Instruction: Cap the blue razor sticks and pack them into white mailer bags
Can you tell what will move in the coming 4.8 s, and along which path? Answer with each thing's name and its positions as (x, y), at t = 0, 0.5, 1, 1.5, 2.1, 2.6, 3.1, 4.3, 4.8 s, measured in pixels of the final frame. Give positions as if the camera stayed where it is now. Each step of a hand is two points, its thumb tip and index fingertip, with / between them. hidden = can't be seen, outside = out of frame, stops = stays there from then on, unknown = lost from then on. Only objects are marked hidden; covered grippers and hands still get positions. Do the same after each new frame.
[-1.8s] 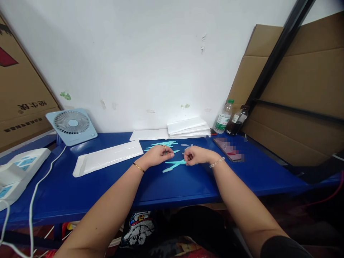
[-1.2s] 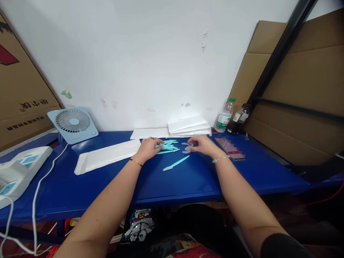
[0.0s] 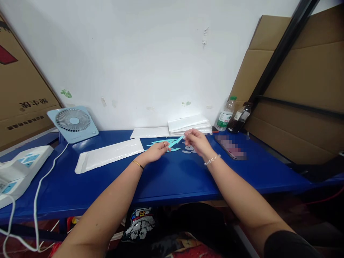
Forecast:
blue razor stick: (171, 150) (172, 150) (171, 150) (176, 161) stops
blue razor stick: hidden hidden hidden (171, 150) (171, 152) (171, 152) (172, 158) stops
left hand: (171, 147)/(170, 152) (170, 145)/(171, 150) (171, 146)/(170, 152) (168, 152)/(168, 150) (165, 149)/(163, 153) (165, 149)/(163, 153) (167, 151)/(164, 155) (167, 153)/(166, 154) (169, 153)/(168, 152)
right hand: (186, 134)/(188, 135) (188, 135)/(187, 136) (183, 142)/(182, 142) (186, 151)/(187, 151) (186, 152)/(185, 152) (186, 152)/(185, 153) (187, 151)/(187, 152) (183, 153)/(182, 153) (185, 150)/(182, 150)

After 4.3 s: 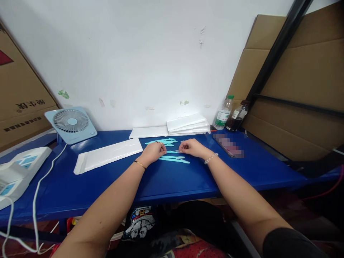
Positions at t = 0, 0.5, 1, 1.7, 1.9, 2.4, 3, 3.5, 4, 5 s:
blue razor stick: hidden hidden hidden hidden hidden hidden (163, 143) (170, 149) (171, 151) (171, 148)
left hand: (166, 152)/(164, 154) (168, 152)/(167, 152) (162, 151)/(161, 152) (167, 153)/(166, 152) (166, 153)/(165, 153) (167, 153)/(166, 154) (160, 145)/(159, 145) (162, 148)/(163, 152) (165, 149)/(166, 152) (165, 148)/(164, 149)
right hand: (181, 152)/(180, 152) (183, 149)/(181, 150) (188, 150)/(187, 150) (183, 153)/(183, 152) (183, 153)/(182, 152) (181, 154)/(180, 154) (194, 150)/(193, 149) (188, 150)/(187, 150) (184, 150)/(182, 150) (181, 149)/(183, 149)

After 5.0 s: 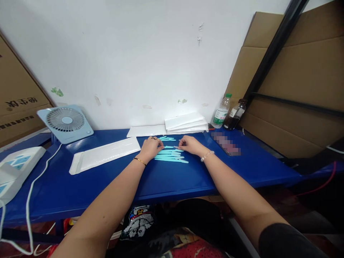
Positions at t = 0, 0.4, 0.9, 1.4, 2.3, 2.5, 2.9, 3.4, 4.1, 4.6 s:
blue razor stick: hidden hidden (160, 140) (164, 142) (169, 144) (168, 147) hidden hidden hidden hidden
blue razor stick: hidden hidden hidden hidden hidden hidden (163, 138) (163, 138) (162, 138) (167, 143)
left hand: (163, 147)/(162, 148) (167, 148)/(166, 149) (155, 143)/(153, 144) (159, 144)/(157, 145) (164, 146)/(162, 147) (162, 145)/(161, 144) (160, 144)/(159, 144) (158, 145)/(159, 148) (158, 142)/(157, 138) (156, 145)/(157, 146)
right hand: (179, 148)/(181, 148) (175, 149)/(176, 149) (193, 145)/(193, 145) (184, 141)/(184, 140) (177, 141)/(178, 142) (187, 138)/(184, 138) (191, 144)/(191, 144) (181, 145)/(185, 145) (185, 141)/(184, 139) (183, 141)/(183, 141)

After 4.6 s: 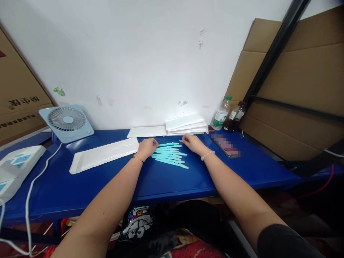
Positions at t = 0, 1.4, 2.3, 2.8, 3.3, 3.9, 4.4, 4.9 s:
white bubble mailer bag: (104, 156) (104, 156) (104, 156) (104, 156) (104, 156) (122, 153) (149, 142) (156, 151)
bunch of blue razor sticks: (170, 155) (170, 155) (173, 148) (174, 139) (185, 133) (189, 136) (188, 143) (191, 137)
left hand: (156, 146)/(157, 147) (164, 148)/(163, 145) (170, 151)/(170, 150) (176, 145)/(169, 128) (180, 149)/(165, 121) (130, 138)/(128, 140) (144, 144)/(140, 140) (169, 170)/(165, 134)
right hand: (183, 142)/(183, 142) (179, 144)/(177, 143) (187, 128)/(178, 132) (170, 145)/(175, 131) (182, 128)/(177, 130) (181, 131)/(181, 133) (175, 139)/(179, 140) (180, 139)/(187, 138)

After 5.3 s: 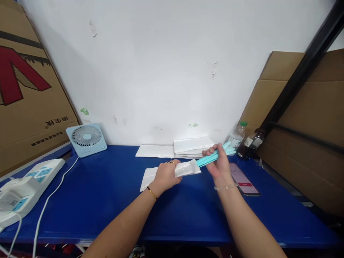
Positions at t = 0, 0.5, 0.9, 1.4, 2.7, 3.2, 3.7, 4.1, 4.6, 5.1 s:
white bubble mailer bag: (169, 173) (169, 170) (163, 175) (163, 171) (183, 153) (177, 176) (194, 142) stops
white bubble mailer bag: (155, 151) (155, 151) (155, 151) (155, 151) (155, 151) (155, 151) (155, 151) (157, 151) (149, 154) (158, 165)
bunch of blue razor sticks: (214, 156) (204, 153) (193, 161) (189, 160) hidden hidden hidden hidden hidden hidden
left hand: (180, 178)/(180, 166) (182, 179)/(180, 158) (178, 181)/(180, 161) (175, 174)/(178, 158) (173, 169)/(165, 145) (170, 187)/(185, 185) (147, 154)/(143, 150) (143, 152)/(137, 146) (136, 158)/(134, 156) (140, 163)/(139, 159)
right hand: (218, 142)/(215, 149) (206, 141)/(201, 147) (192, 154)/(186, 153) (193, 151)/(190, 147) (196, 142)/(195, 130) (192, 158)/(189, 155) (209, 137)/(211, 139) (201, 148)/(200, 144) (183, 166)/(183, 161) (186, 163)/(186, 163)

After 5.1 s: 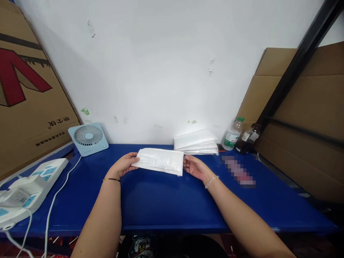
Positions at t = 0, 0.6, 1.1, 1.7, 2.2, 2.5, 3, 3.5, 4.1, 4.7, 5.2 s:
white bubble mailer bag: (160, 161) (165, 164) (167, 164) (162, 158) (160, 152) (149, 145) (123, 158) (120, 169) stops
bunch of blue razor sticks: hidden hidden hidden hidden (190, 172) (184, 172) (184, 172) (180, 173) (179, 179) stops
left hand: (142, 159)/(141, 156) (143, 158)/(144, 154) (148, 145)/(151, 140) (147, 137)/(146, 134) (147, 130)/(144, 127) (137, 122)/(135, 118) (153, 155)/(149, 140) (179, 170)/(178, 160) (172, 165)/(171, 166) (174, 169)/(173, 169) (172, 163)/(171, 163)
right hand: (186, 158)/(186, 159) (186, 160)/(184, 156) (180, 167)/(184, 166) (186, 159)/(188, 161) (187, 157)/(189, 162) (187, 157)/(188, 162) (195, 163)/(194, 158) (183, 188)/(178, 160) (185, 165)/(185, 164) (186, 169)/(187, 169) (195, 163)/(195, 164)

